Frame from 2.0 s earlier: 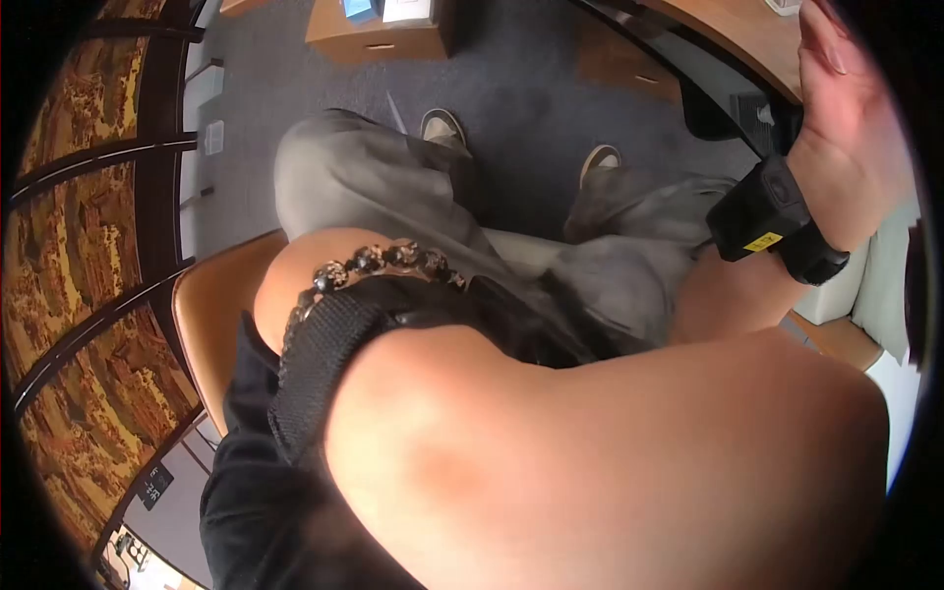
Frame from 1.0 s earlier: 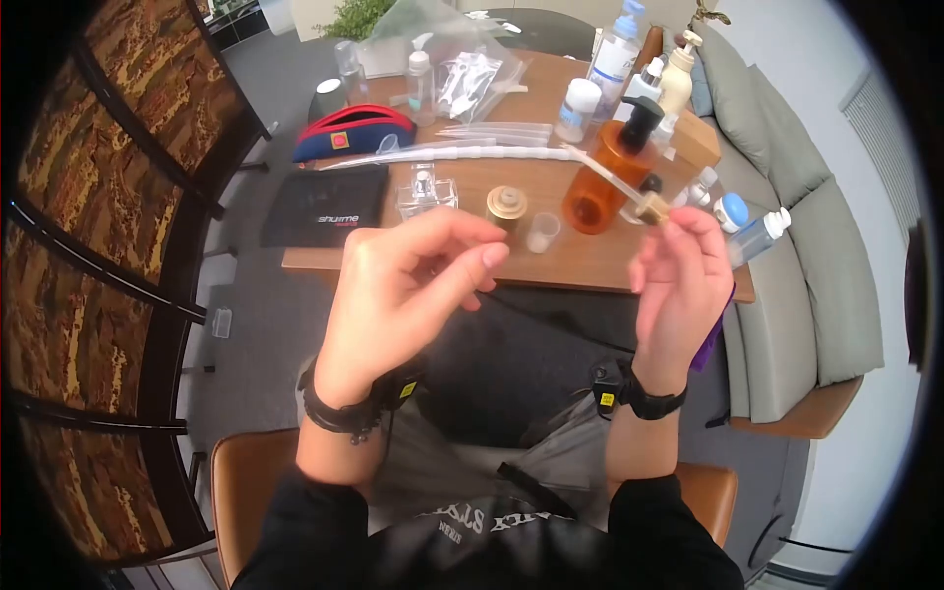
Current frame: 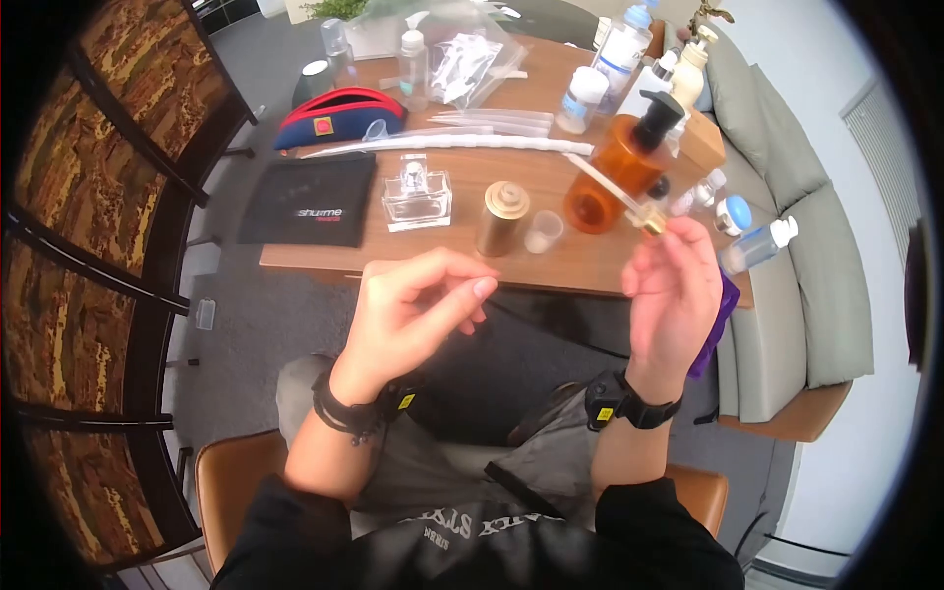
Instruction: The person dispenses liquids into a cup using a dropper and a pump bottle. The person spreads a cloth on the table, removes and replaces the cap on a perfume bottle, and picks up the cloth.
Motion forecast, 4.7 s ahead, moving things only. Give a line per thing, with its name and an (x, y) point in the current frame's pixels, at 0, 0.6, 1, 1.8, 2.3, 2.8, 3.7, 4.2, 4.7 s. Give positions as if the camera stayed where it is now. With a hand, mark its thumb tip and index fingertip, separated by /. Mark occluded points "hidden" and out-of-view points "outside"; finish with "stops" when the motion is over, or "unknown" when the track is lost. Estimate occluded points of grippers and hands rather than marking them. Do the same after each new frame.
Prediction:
glass dropper with gold collar: (621, 195) (613, 216) (622, 218) (611, 217) (609, 219) (610, 222) (608, 225) (615, 220) (585, 167)
left hand: (484, 283)/(488, 279) (471, 264)/(475, 263) (465, 261)/(471, 258) (466, 265)/(472, 261) (465, 266)/(472, 262) (467, 266)/(473, 262) (468, 267)/(474, 262) (465, 266)/(472, 260) (460, 266)/(467, 260)
right hand: (679, 234)/(673, 223) (652, 247)/(659, 221) (665, 228)/(676, 206) (658, 227)/(678, 205) (654, 228)/(682, 209) (656, 230)/(685, 224) (657, 231)/(691, 246) (670, 229)/(702, 253) (653, 161)/(705, 195)

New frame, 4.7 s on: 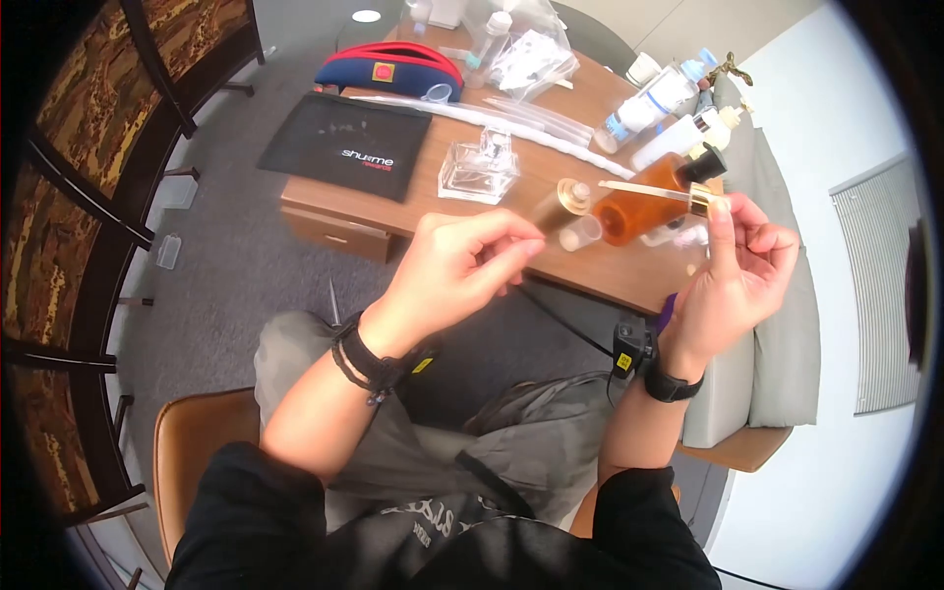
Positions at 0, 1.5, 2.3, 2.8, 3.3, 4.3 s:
glass dropper with gold collar: (667, 193) (587, 182) (640, 161) (643, 216) (639, 218) (616, 174)
right hand: (720, 206)/(750, 241) (609, 174)/(633, 180) (689, 136)/(728, 137) (684, 200)/(719, 205) (683, 204)/(715, 213) (659, 150)/(697, 152)

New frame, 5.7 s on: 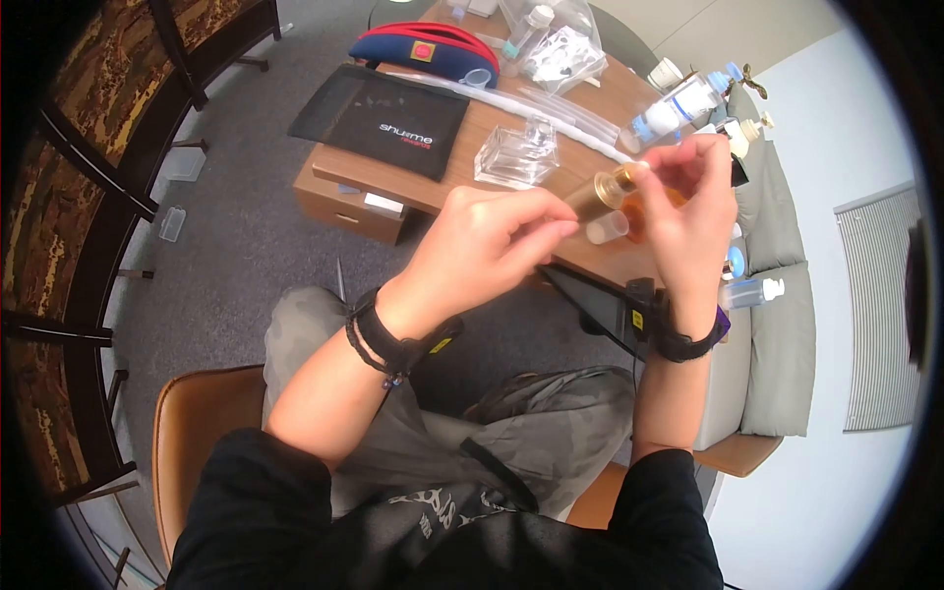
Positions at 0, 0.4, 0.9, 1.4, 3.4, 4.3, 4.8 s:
glass dropper with gold collar: (624, 178) (676, 168) (664, 210) (668, 211) (680, 202) (698, 174) (636, 177)
right hand: (646, 166)/(676, 158) (726, 150)/(762, 152) (709, 197)/(739, 201) (712, 198)/(743, 209) (721, 187)/(752, 180) (744, 163)/(781, 179) (675, 155)/(708, 156)

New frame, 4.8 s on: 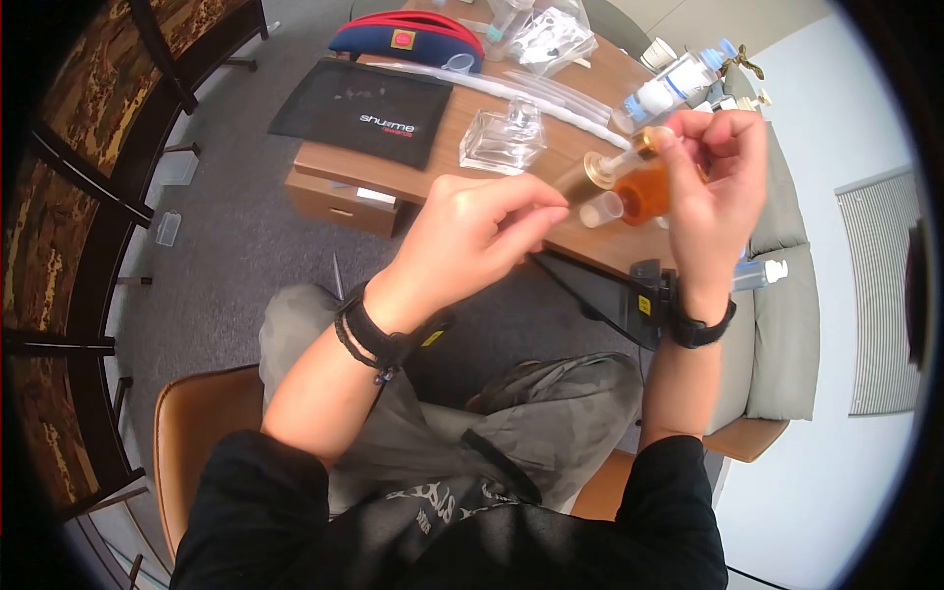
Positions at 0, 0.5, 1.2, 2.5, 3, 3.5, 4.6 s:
glass dropper with gold collar: (625, 156) (619, 158) (666, 186) (626, 155) (612, 162) (687, 148) (685, 156)
right hand: (666, 132)/(701, 131) (642, 143)/(675, 129) (708, 164)/(745, 159) (668, 128)/(703, 138) (631, 150)/(666, 140) (731, 128)/(779, 126) (737, 141)/(784, 163)

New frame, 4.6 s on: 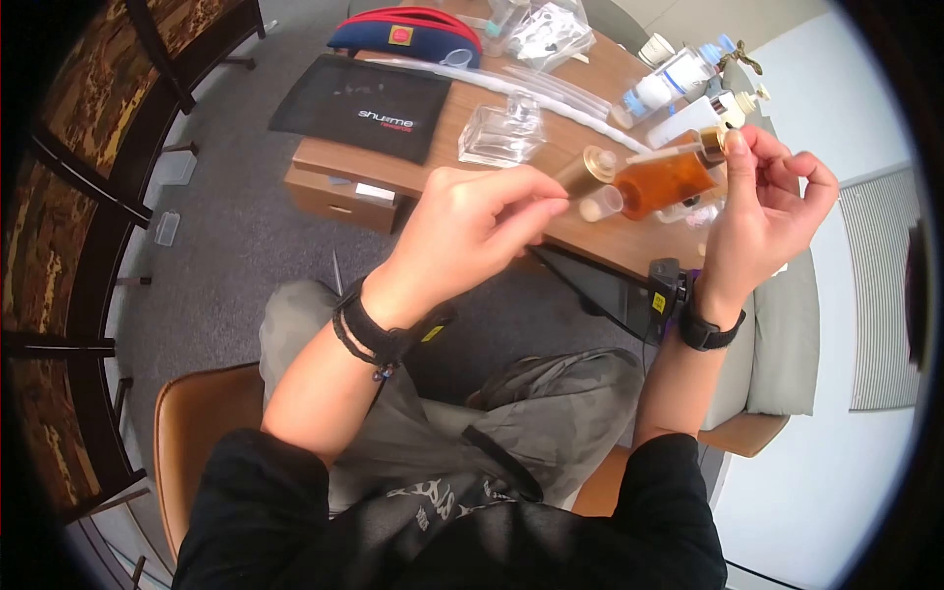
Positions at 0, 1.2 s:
glass dropper with gold collar: (684, 149) (615, 147)
right hand: (736, 134)/(783, 156) (636, 132)/(666, 135)

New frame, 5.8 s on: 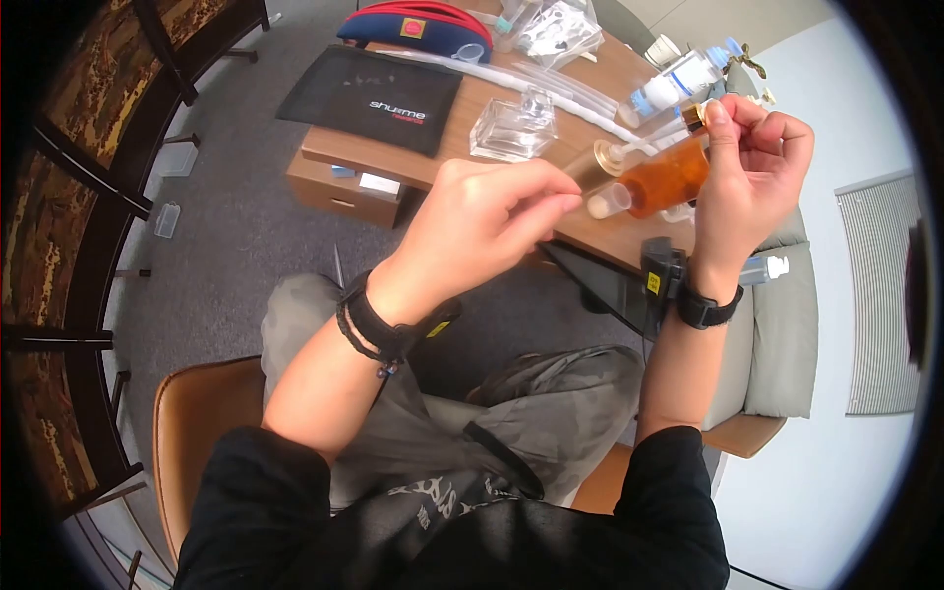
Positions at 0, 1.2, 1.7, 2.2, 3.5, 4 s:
glass dropper with gold collar: (670, 130) (642, 140) (687, 165) (659, 183) (618, 149) (653, 134)
right hand: (717, 105)/(750, 122) (683, 111)/(716, 118) (736, 145)/(768, 159) (698, 160)/(728, 177) (636, 132)/(658, 151) (693, 105)/(720, 116)

